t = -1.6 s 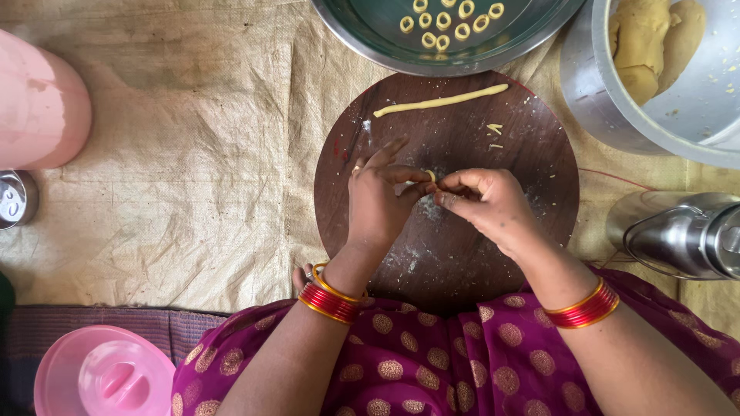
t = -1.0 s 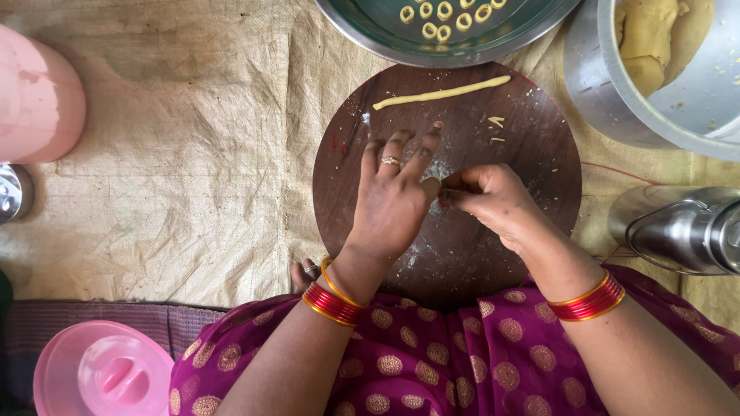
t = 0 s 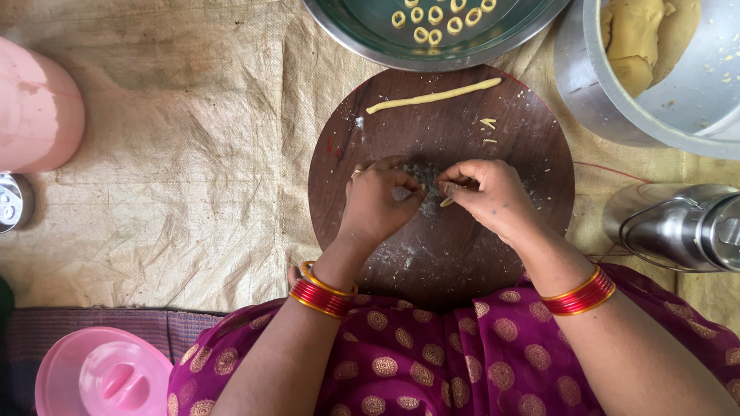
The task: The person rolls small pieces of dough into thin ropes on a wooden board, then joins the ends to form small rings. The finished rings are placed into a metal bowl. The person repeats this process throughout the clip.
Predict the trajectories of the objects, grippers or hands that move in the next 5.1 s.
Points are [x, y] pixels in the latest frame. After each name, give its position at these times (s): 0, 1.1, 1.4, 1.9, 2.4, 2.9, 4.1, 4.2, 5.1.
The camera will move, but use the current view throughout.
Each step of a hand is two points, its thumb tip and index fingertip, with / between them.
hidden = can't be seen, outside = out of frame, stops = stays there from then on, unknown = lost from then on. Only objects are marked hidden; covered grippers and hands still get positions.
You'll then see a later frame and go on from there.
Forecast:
thin dough strand: [446, 201] [443, 192] [445, 200] [443, 195] [440, 191] [434, 179] hidden hidden [458, 211]
left hand: [418, 196]/[417, 190] [416, 176]/[427, 205] [422, 190]/[427, 208] [420, 200]/[425, 203] [424, 196]/[430, 200] [422, 176]/[423, 172] [430, 183]/[432, 178] [431, 182]/[435, 176] [426, 192]/[426, 192]

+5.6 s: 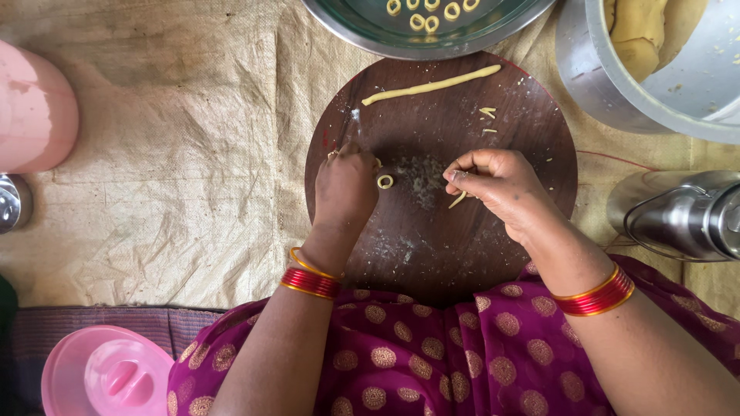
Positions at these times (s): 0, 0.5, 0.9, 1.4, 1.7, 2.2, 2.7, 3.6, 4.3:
thin dough strand: [458, 199] [458, 198] [458, 199] [452, 199] [446, 205] [439, 198] [436, 184] [438, 167] hidden
left hand: [369, 169]/[370, 170] [366, 171]/[367, 173] [361, 158]/[364, 157] [431, 183]/[432, 161] [435, 196]/[439, 180] [424, 186]/[427, 174] [427, 182]/[433, 190] [415, 163]/[430, 160] [429, 172]/[433, 163]
right hand: [452, 177]/[447, 175] [452, 176]/[447, 174] [452, 177]/[446, 175] [447, 179]/[439, 177] [444, 177]/[434, 180] [440, 200]/[428, 195] [449, 184]/[447, 173] [439, 181]/[436, 172] [435, 186]/[437, 172]

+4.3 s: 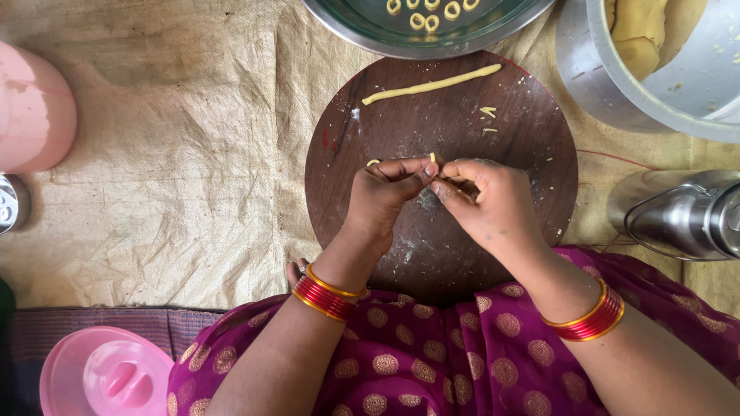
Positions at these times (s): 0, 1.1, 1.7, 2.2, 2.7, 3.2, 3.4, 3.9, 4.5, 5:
thin dough strand: hidden [454, 187] [443, 176] [442, 175] [442, 179] [450, 180] [458, 179] [451, 185] [446, 182] hidden
left hand: [429, 172]/[432, 163] [430, 175]/[434, 164] [427, 170]/[434, 166] [423, 166]/[435, 167] [427, 166]/[435, 166] [428, 174]/[437, 173] [432, 178]/[441, 182] [442, 204]/[443, 193] [440, 197]/[443, 188] [409, 168]/[413, 167]
right hand: [435, 187]/[437, 172] [441, 189]/[447, 176] [442, 178]/[445, 170] [442, 178]/[446, 167] [440, 184]/[444, 172] [440, 183]/[446, 172] [445, 185]/[445, 171] [451, 191]/[444, 180] [457, 182]/[452, 173] [471, 164]/[464, 153]

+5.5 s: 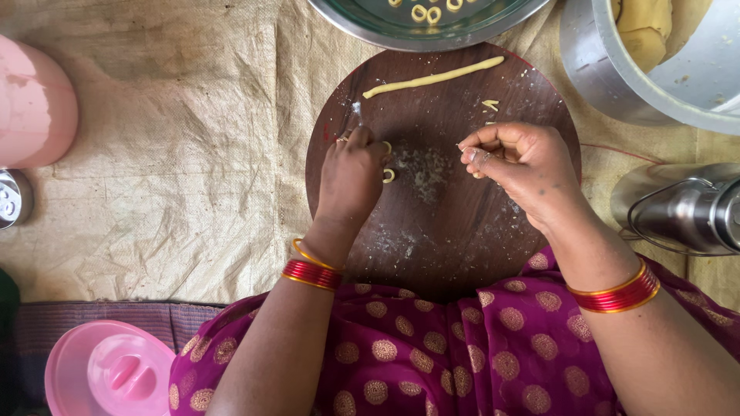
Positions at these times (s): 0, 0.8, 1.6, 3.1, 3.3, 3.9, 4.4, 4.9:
thin dough strand: hidden [476, 176] [465, 181] hidden hidden hidden hidden [458, 185]
left hand: [381, 156]/[385, 153] [379, 162]/[382, 168] [454, 181]/[458, 159] [362, 108]/[364, 104] [357, 105]/[358, 103] [356, 100]/[358, 106] [362, 101]/[345, 93] [349, 94]/[315, 81]
right hand: [470, 157]/[464, 146] [468, 159]/[458, 156] [461, 165]/[452, 150] [424, 190]/[456, 124] [418, 143]/[456, 73] [413, 125]/[446, 52] [412, 129]/[445, 55] [476, 211]/[501, 126]

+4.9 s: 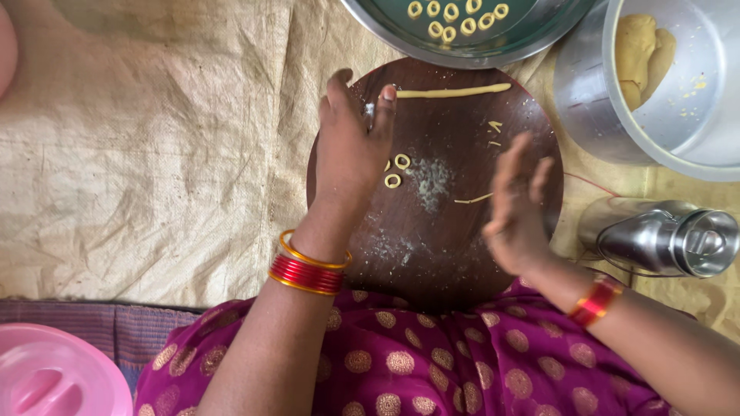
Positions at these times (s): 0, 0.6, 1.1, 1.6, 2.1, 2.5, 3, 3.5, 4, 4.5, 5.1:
thin dough strand: [474, 199] [472, 203] [467, 204] [461, 204] [460, 205] [459, 206] [457, 206] [459, 205] [461, 207] [459, 208] [468, 194]
left hand: [387, 96]/[342, 78] [391, 107]/[353, 90] [401, 130]/[370, 108] [424, 160]/[417, 159] [443, 216]/[447, 216] [441, 221]/[448, 218] [439, 205]/[448, 194] [435, 201]/[442, 189] [432, 205]/[440, 189] [433, 201]/[439, 187] [459, 179]/[447, 194]
right hand: [494, 225]/[517, 148] [486, 204]/[487, 193] [472, 207]/[477, 198] [476, 209]/[476, 205] [477, 213]/[476, 205] [475, 216]/[476, 205] [469, 213]/[469, 208] [469, 210]/[473, 207] [469, 207]/[464, 188] [470, 211]/[469, 204] [474, 205]/[479, 195]

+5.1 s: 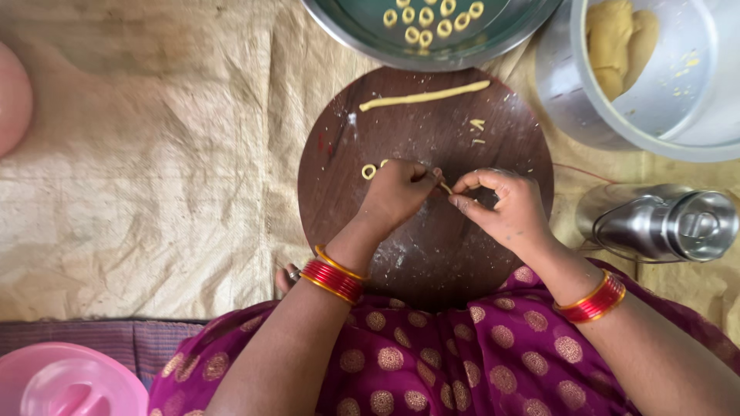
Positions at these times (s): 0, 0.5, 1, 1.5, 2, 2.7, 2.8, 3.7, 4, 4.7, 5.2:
thin dough strand: [446, 188] [471, 188] [461, 179] [468, 175] [469, 176] [467, 174] [467, 173] [467, 175] [468, 178] [466, 182] [462, 176]
left hand: [439, 174]/[431, 189] [452, 186]/[456, 177] [440, 175]/[445, 180] [444, 183]/[446, 186] [443, 180]/[446, 187] [445, 178]/[445, 188] [443, 176]/[444, 188] [442, 180]/[445, 182] [443, 176]/[442, 183] [447, 191]/[447, 190] [440, 183]/[443, 183]
right hand: [453, 199]/[457, 189] [463, 194]/[461, 180] [468, 184]/[460, 172] [467, 182]/[458, 171] [464, 183]/[458, 164] [465, 183]/[458, 162] [466, 181]/[459, 162] [463, 182]/[460, 169] [463, 184]/[460, 171] [460, 192]/[454, 174] [461, 196]/[450, 169]

